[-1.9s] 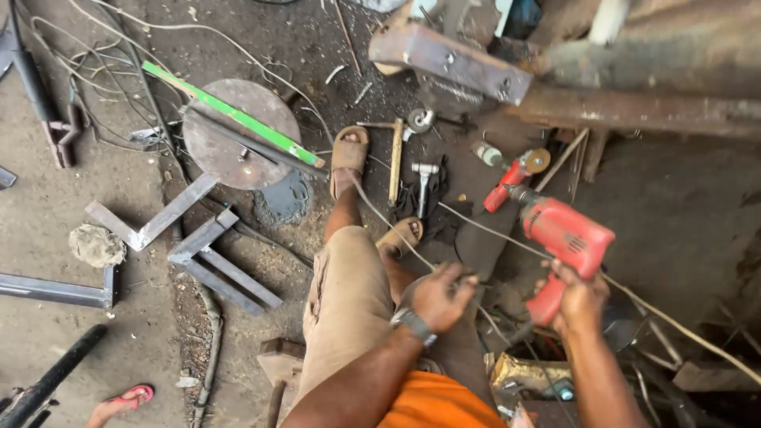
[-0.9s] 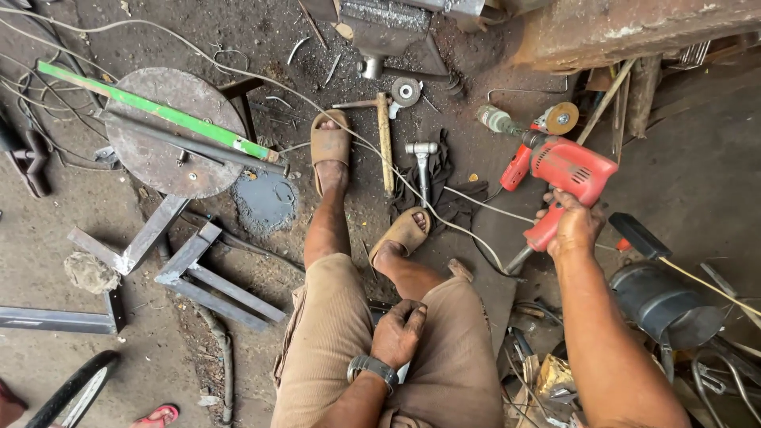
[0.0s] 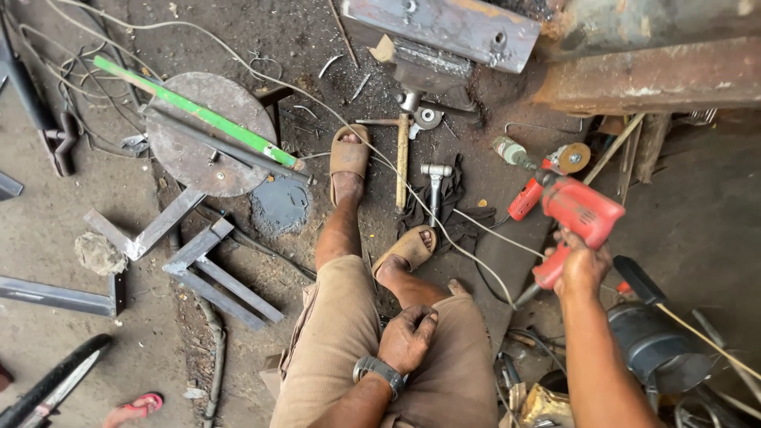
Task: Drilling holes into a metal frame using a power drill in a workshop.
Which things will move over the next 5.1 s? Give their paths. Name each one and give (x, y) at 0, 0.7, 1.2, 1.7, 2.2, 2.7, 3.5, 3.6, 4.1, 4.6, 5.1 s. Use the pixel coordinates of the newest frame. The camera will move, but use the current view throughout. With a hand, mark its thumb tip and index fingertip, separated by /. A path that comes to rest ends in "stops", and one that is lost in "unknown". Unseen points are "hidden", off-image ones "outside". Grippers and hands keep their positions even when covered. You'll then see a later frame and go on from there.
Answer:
red power drill: (579, 210) (565, 120) (521, 53) (492, 6) outside outside outside outside outside outside outside
left hand: (433, 316)/(437, 316) outside outside/(758, 12) outside unknown
right hand: (562, 232)/(570, 228) (632, 284)/(660, 261) (610, 229)/(702, 131) (672, 199)/(619, 194) (705, 176)/outside (716, 155)/outside (690, 148)/outside (702, 152)/outside (693, 153)/outside (684, 162)/outside (715, 183)/(649, 178)

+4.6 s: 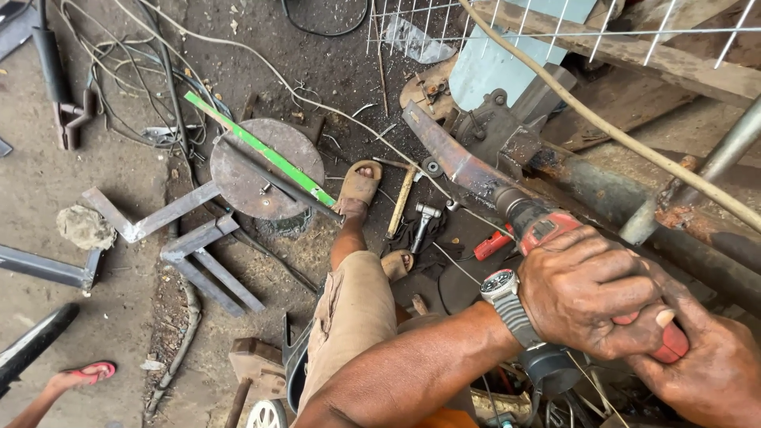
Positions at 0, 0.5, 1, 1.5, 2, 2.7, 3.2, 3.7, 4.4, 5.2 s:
red power drill: (553, 233) (559, 226) (540, 231) (559, 240) (566, 256) (510, 378) (419, 397) (381, 334) (371, 311) (323, 231)
left hand: (670, 309)/(643, 296) (680, 296)/(654, 286) (645, 301)/(634, 280) (675, 309)/(653, 294) (670, 315)/(663, 290) (456, 357)/(477, 346) (419, 390)/(425, 363) (372, 321)/(388, 313) (364, 299)/(382, 295) (312, 219)/(298, 222)
right hand: (626, 343)/(650, 266) (635, 352)/(610, 344) (589, 336)/(626, 291) (593, 339)/(634, 292) (582, 343)/(572, 334) (507, 423)/(559, 398) (492, 378)/(496, 341) (485, 207)/(500, 191) (479, 209)/(493, 210) (490, 225)/(506, 217)

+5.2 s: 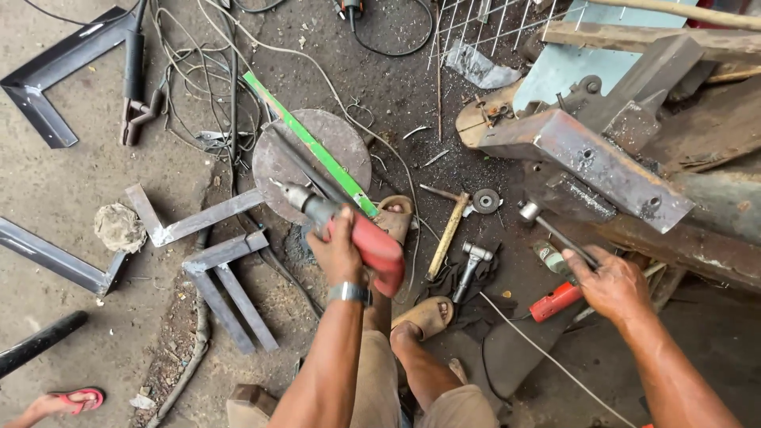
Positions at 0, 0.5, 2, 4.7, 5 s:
red power drill: (357, 238) (331, 174) (341, 173) stops
L-shaped steel bracket: (583, 155) (583, 155) (542, 153) (186, 230) (186, 230)
left hand: (348, 211)/(330, 222) (316, 143)/(295, 174) (485, 144)/(518, 87) (119, 218)/(119, 217) (80, 182)/(72, 180)
right hand: (567, 250)/(584, 249) (572, 260)/(578, 255) (496, 238)/(508, 238) (301, 285)/(304, 275) (257, 206)/(254, 186)

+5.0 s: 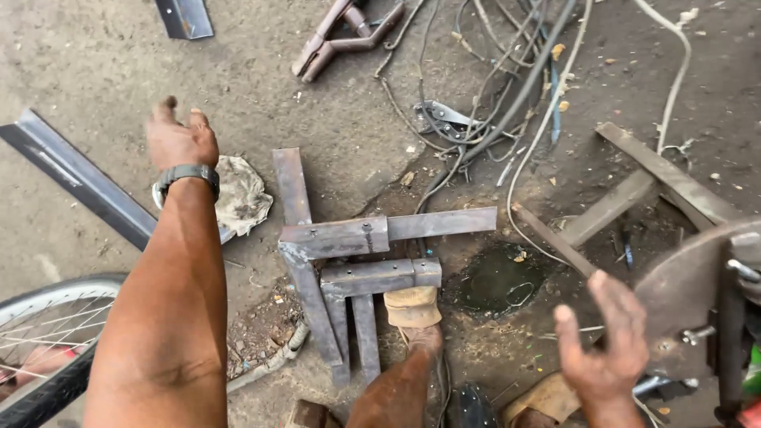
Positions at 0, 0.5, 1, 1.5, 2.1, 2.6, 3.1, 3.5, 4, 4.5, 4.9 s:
L-shaped steel bracket: (184, 18) (184, 18) (184, 18) (184, 18) (184, 36) (246, 46) outside hidden hidden hidden hidden
green-handled adjustable wrench: hidden outside (214, 215) (406, 50) stops
left hand: (190, 112)/(173, 102) outside (292, 223)/(293, 224) (265, 57)/(254, 48) (161, 46)/(163, 44) (243, 99)/(248, 109) outside unknown
right hand: (566, 311)/(597, 290) (590, 294)/(589, 284) (561, 285)/(573, 262) (549, 288)/(559, 268) (547, 286)/(566, 263) (543, 277)/(556, 261) outside unknown

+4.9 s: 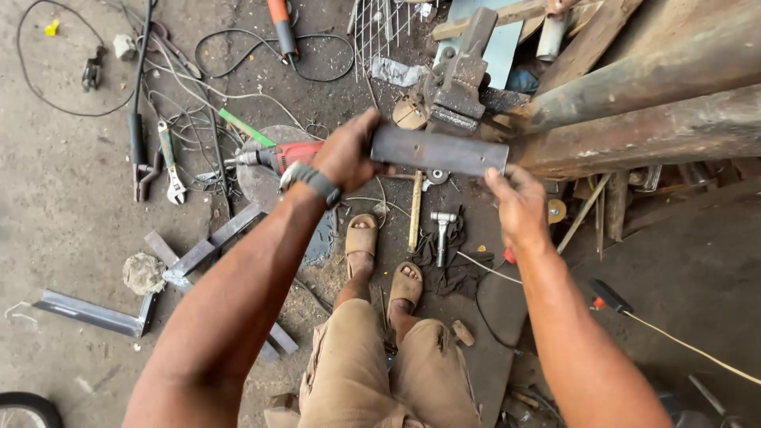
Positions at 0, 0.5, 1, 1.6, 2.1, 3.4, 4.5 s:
L-shaped steel bracket: (440, 151) (459, 95) (467, 98) (463, 94) (463, 96) (451, 99) (457, 100)
steel vise handle: (452, 154) (452, 154) (452, 154) (443, 157) (416, 148) (460, 169) (455, 156)
left hand: (397, 177)/(389, 127) (415, 109)/(425, 73) (433, 61)/(429, 70) (427, 63)/(422, 69) (428, 74)/(422, 75) (426, 116)/(427, 71) outside/(565, 405)
right hand: (489, 171)/(487, 171) (496, 124)/(499, 126) (501, 126)/(503, 131) (423, 154)/(456, 148) (434, 146)/(431, 147) (498, 141)/(493, 141) (514, 344)/(507, 342)

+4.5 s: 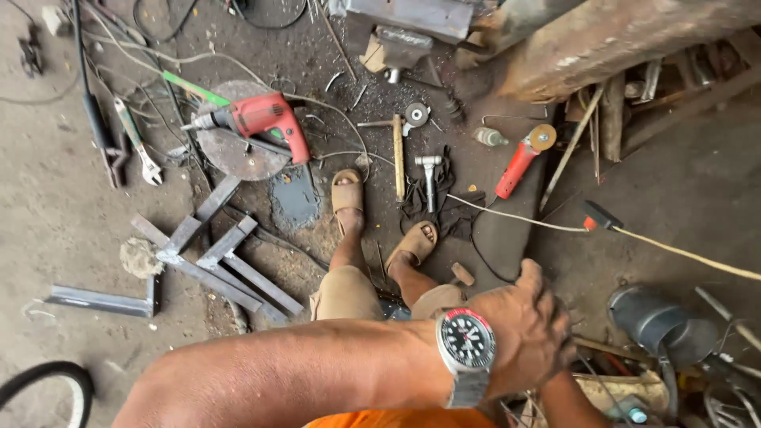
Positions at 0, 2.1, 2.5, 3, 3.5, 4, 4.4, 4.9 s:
red power drill: (256, 115) (268, 123) (259, 128) (317, 174) (376, 190) (526, 245) (551, 188) (550, 172)
left hand: (491, 387)/(544, 334) (249, 110)/(229, 152) (239, 120)/(223, 137) (344, 193)/(313, 174) (358, 183)/(342, 152) (484, 261)/(456, 237) (416, 288)/(414, 282) (404, 271)/(405, 268)

